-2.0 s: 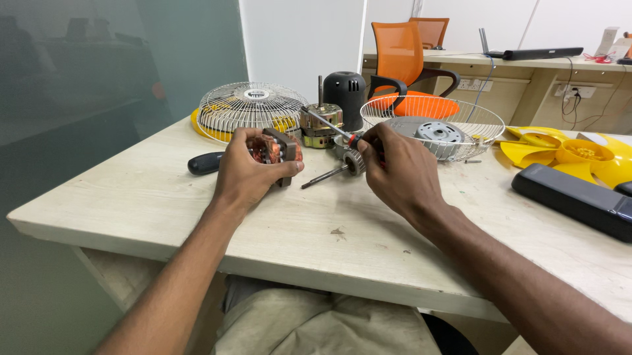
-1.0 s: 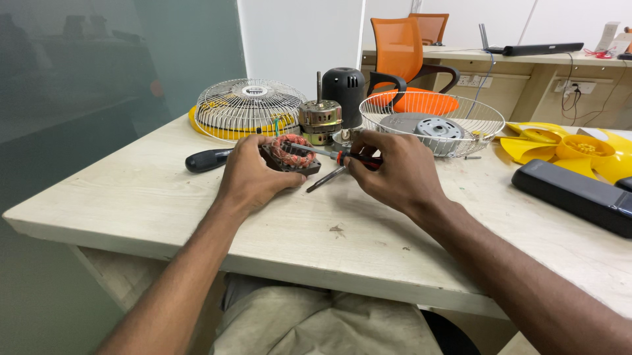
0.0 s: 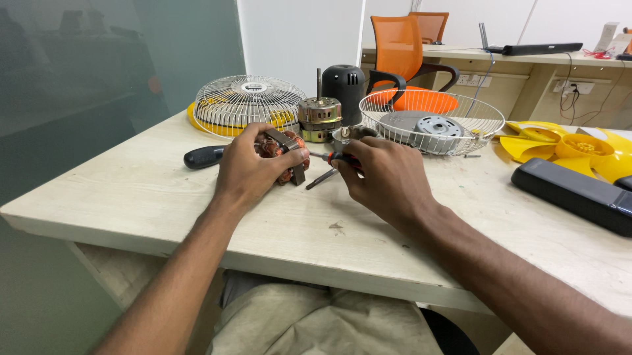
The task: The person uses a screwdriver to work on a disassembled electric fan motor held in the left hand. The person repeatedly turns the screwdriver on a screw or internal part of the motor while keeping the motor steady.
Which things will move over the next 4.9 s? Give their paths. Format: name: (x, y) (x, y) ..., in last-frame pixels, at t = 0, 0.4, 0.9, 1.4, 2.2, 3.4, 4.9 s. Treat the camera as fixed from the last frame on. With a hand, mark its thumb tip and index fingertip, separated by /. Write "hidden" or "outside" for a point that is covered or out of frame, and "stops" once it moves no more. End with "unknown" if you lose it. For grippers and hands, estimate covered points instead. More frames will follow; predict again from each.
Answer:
left hand: (305, 155)/(278, 136) (315, 166)/(269, 123) (304, 171)/(269, 136) (305, 171)/(269, 137) (304, 170)/(277, 142) (302, 167)/(279, 143) (307, 173)/(288, 133)
right hand: (340, 166)/(344, 159) (335, 175)/(341, 161) (351, 165)/(342, 143) (351, 172)/(354, 164) (344, 184)/(348, 161) (342, 157)/(349, 144) (350, 173)/(351, 185)

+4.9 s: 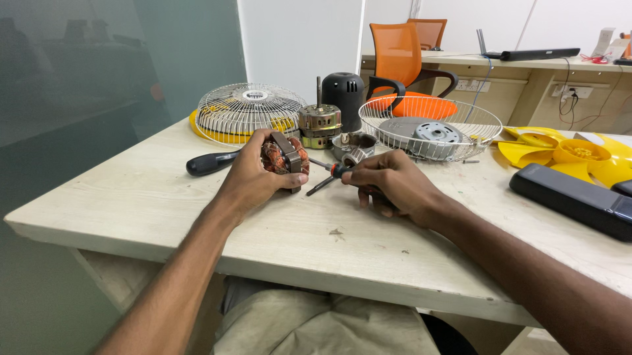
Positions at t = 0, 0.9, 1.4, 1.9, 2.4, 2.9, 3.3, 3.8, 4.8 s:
copper-wound motor stator: (284, 160) (290, 161) (287, 158) (284, 160) (283, 160) (301, 168) (305, 169) (300, 166) (301, 167)
red and black screwdriver: (337, 171) (337, 174) (337, 174) (334, 171) (333, 173) (353, 177) (358, 170) (353, 177) (353, 176)
left hand: (308, 179)/(289, 140) (311, 180)/(287, 151) (311, 176)/(284, 145) (308, 177)/(284, 147) (310, 172)/(282, 144) (324, 178)/(289, 143) (327, 192)/(301, 163) (321, 188)/(294, 151) (322, 185)/(286, 142)
right hand: (351, 178)/(351, 190) (345, 187)/(350, 182) (348, 191)/(339, 165) (340, 187)/(340, 172) (347, 193)/(343, 170) (362, 197)/(359, 169) (385, 186)/(373, 166) (363, 189)/(367, 180) (370, 189)/(377, 160)

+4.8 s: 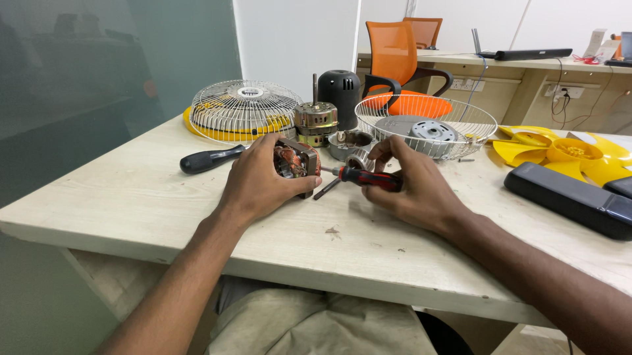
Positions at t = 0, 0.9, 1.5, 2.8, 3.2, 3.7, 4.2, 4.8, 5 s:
red and black screwdriver: (349, 175) (344, 161) (343, 164) stops
left hand: (318, 183)/(281, 140) (312, 177)/(276, 143) (311, 179)/(279, 150) (312, 175)/(278, 151) (313, 173)/(279, 150) (311, 173)/(276, 152) (311, 174)/(277, 151) (311, 175)/(277, 152) (310, 175)/(273, 147)
right hand: (366, 187)/(373, 158) (360, 177)/(370, 155) (359, 184)/(364, 157) (356, 182)/(365, 157) (361, 183)/(369, 159) (360, 183)/(367, 160) (360, 179)/(370, 158) (355, 173)/(363, 154) (360, 168)/(365, 170)

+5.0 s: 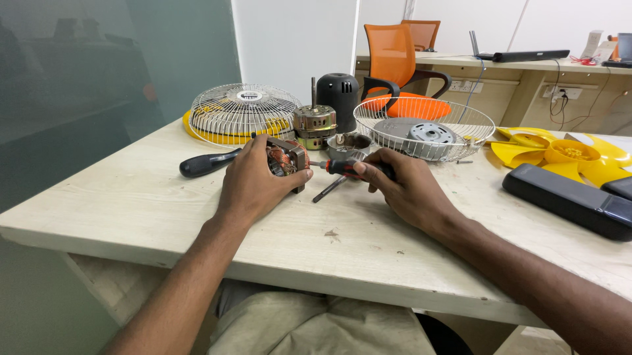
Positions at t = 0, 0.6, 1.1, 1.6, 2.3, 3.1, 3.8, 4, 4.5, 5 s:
copper-wound motor stator: (287, 163) (287, 161) (288, 161) (287, 162) (287, 162) (287, 162) (271, 149) (262, 144) stops
red and black screwdriver: (339, 167) (340, 177) (345, 179) (345, 179) (341, 177) (339, 171) (338, 160) (334, 155) (329, 153) (326, 150)
left hand: (310, 178)/(273, 150) (308, 178)/(272, 150) (309, 177)/(273, 151) (309, 177)/(273, 150) (310, 176)/(273, 151) (310, 178)/(278, 154) (298, 163)/(255, 132) (289, 151)/(250, 124) (289, 148)/(256, 118) (280, 150)/(251, 115)
right hand: (359, 171)/(365, 173) (357, 169)/(360, 161) (389, 164)/(385, 134) (371, 168)/(377, 138) (358, 196)/(362, 177) (356, 185)/(357, 171) (354, 179)/(356, 159) (351, 180)/(354, 151) (347, 183)/(349, 150) (347, 180)/(345, 149)

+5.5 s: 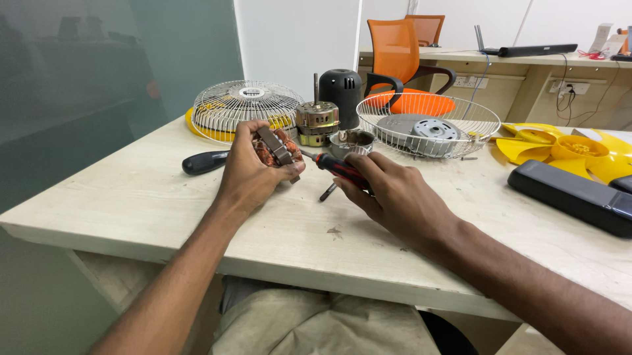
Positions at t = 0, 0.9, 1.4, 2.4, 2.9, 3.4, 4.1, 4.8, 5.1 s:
copper-wound motor stator: (278, 152) (288, 161) (286, 161) (287, 161) (289, 160) stops
red and black screwdriver: (330, 164) (334, 174) (338, 175) (336, 168) (345, 174) (342, 168) (343, 175) (350, 176) (348, 171)
left hand: (302, 164)/(274, 125) (311, 176)/(284, 150) (311, 172)/(285, 146) (310, 175)/(283, 155) (311, 178)/(285, 148) (311, 176)/(286, 157) (312, 177)/(289, 157) (318, 181)/(293, 148) (318, 180)/(292, 149)
right hand: (340, 186)/(346, 165) (345, 177)/(353, 194) (353, 191)/(349, 172) (352, 184)/(350, 161) (355, 167)/(344, 190) (363, 180)/(349, 157) (348, 191)/(348, 170) (352, 191)/(356, 169) (354, 183)/(355, 170)

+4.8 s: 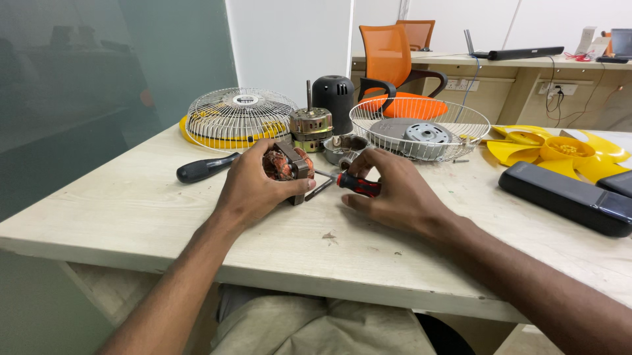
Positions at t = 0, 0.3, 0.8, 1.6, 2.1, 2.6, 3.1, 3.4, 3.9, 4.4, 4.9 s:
right hand: (347, 195)/(350, 173) (349, 187)/(350, 174) (348, 194)/(348, 174) (351, 185)/(350, 172) (353, 192)/(348, 170) (346, 199)/(344, 166) (347, 180)/(348, 163) (354, 188)/(346, 168) (343, 186)/(351, 171) (346, 178)/(349, 164) (352, 187)/(351, 164)

